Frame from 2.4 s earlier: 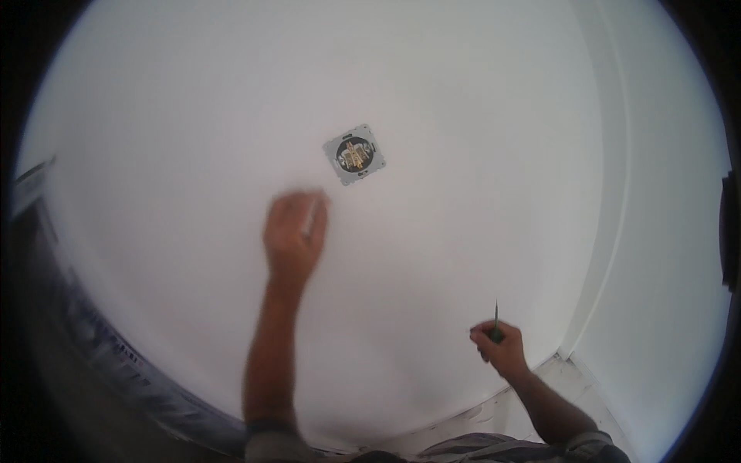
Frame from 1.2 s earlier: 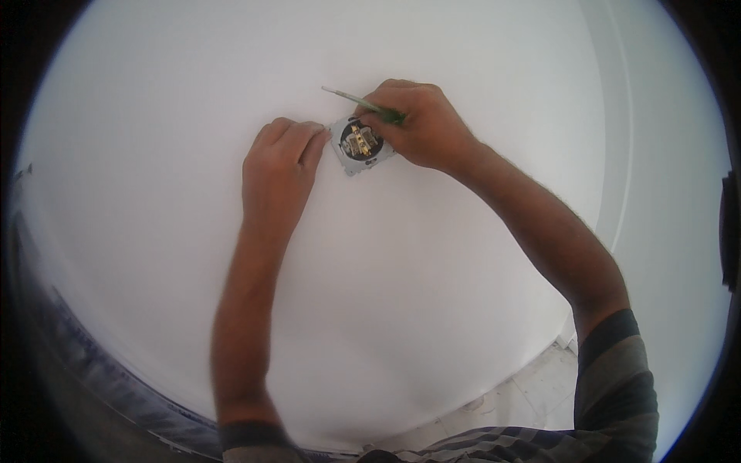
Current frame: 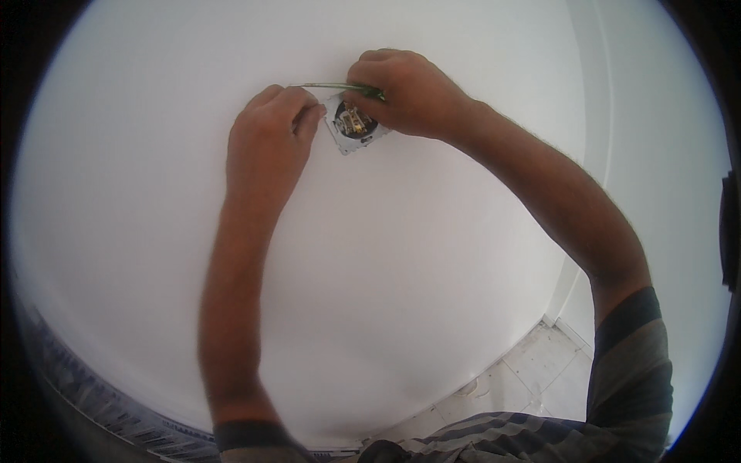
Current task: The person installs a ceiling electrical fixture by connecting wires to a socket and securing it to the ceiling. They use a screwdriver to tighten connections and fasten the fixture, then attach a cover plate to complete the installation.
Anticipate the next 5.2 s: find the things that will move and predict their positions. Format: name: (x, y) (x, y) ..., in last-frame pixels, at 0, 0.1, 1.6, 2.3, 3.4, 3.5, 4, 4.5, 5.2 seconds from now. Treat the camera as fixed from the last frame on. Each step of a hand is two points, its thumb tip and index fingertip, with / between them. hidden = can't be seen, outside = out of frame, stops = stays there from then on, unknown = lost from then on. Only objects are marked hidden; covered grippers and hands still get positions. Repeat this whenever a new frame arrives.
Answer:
small translucent green tester screwdriver: (351, 87) (353, 86) (400, 86) (392, 84) (353, 94) (366, 90) (390, 78) (376, 78) (365, 85)
left hand: (316, 109)/(306, 104) (317, 108)/(308, 103) (322, 98)/(340, 80) (317, 98)/(337, 80) (319, 94)/(340, 72) (325, 97)/(345, 75) (328, 97)/(345, 75) (324, 96)/(339, 74) (325, 89)/(337, 69)
right hand: (349, 96)/(364, 93) (349, 96)/(365, 93) (416, 87)/(428, 98) (410, 90)/(418, 97) (379, 97)/(395, 79) (397, 97)/(414, 84) (404, 83)/(417, 81) (366, 78)/(392, 67) (400, 90)/(426, 86)

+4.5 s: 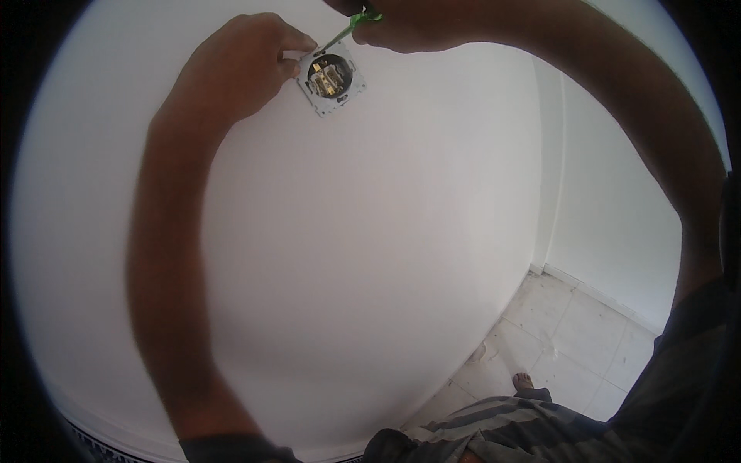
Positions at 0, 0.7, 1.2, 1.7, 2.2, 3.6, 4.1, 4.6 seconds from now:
small translucent green tester screwdriver: (354, 24) (340, 37) (351, 40) (346, 35) (348, 41) (498, 181) (541, 307) (547, 340)
left hand: (289, 64)/(302, 41) (289, 57)/(299, 36) (301, 60)/(310, 38) (302, 56)/(312, 34) (294, 59)/(302, 35) (249, 400)/(241, 389) (457, 447)/(451, 452) (475, 407)/(471, 408)
right hand: (347, 23)/(369, 14) (379, 34)/(403, 30) (386, 40)/(407, 33) (391, 29)/(405, 25) (374, 37)/(384, 24) (510, 197)/(506, 186) (586, 377)/(590, 374) (547, 341)/(546, 342)

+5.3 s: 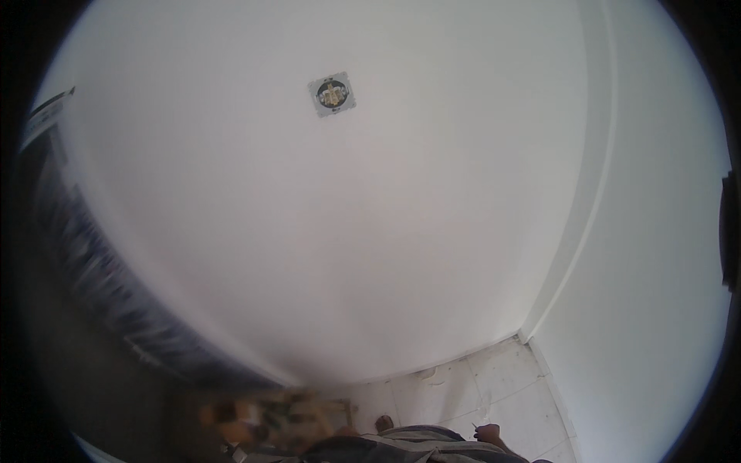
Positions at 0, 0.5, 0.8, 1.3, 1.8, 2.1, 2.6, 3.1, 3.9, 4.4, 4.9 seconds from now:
small translucent green tester screwdriver: (477, 428) (477, 422) (482, 426) (481, 422) (458, 297) (371, 356) (322, 432) (302, 444) hidden hidden hidden
green-handled pliers: hidden hidden hidden hidden hidden (279, 406) (279, 406) (279, 406) (284, 408) (325, 412) (366, 403)
left hand: (365, 441)/(365, 438) (383, 423)/(382, 420) (378, 427)/(376, 423) (382, 424)/(378, 422) (397, 406)/(393, 411) (367, 376)/(384, 381) (318, 430)/(327, 430) (297, 439)/(298, 446) (288, 429)/(280, 431) (290, 425)/(274, 425) (275, 411)/(263, 407)
right hand: (473, 438)/(475, 436) (475, 432)/(477, 432) (479, 435)/(479, 436) (476, 427)/(478, 426) (456, 306)/(457, 302) (375, 362)/(377, 358) (318, 432)/(321, 428) (303, 418)/(306, 413) (294, 414)/(293, 405) (330, 413)/(336, 418) (370, 411)/(372, 411)

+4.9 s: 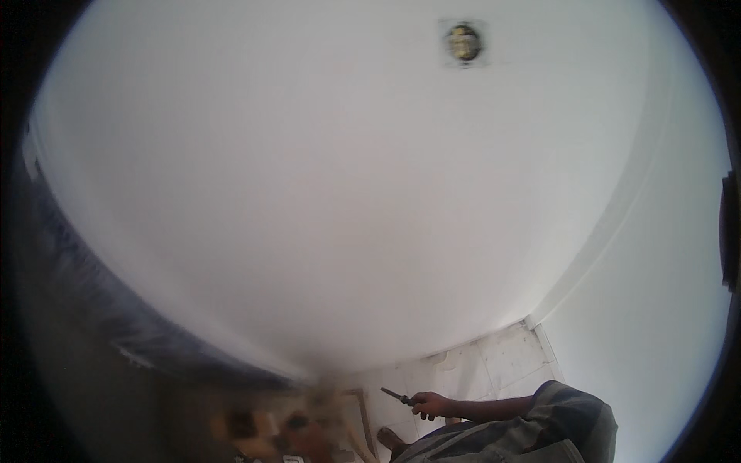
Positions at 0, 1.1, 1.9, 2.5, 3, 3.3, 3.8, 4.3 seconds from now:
black and dark green screwdriver: hidden (542, 125) (547, 129) (497, 274) (398, 447) (387, 459) (424, 453) outside
green-handled pliers: (406, 400) (486, 338) (507, 291) (492, 332) (505, 396) (508, 425) (502, 422) (502, 422)
left hand: (306, 419)/(291, 415) (568, 117)/(559, 118) (567, 110)/(566, 117) (507, 271)/(496, 269) (413, 447)/(399, 451) (401, 457)/(383, 460) (430, 454)/(425, 448) (412, 462)/(408, 461)
right hand: (411, 408)/(410, 407) (483, 351)/(482, 345) (500, 308)/(498, 295) (489, 343)/(491, 342) (511, 432)/(515, 431) (503, 430)/(509, 434) (499, 428)/(505, 429) (496, 432)/(506, 426)

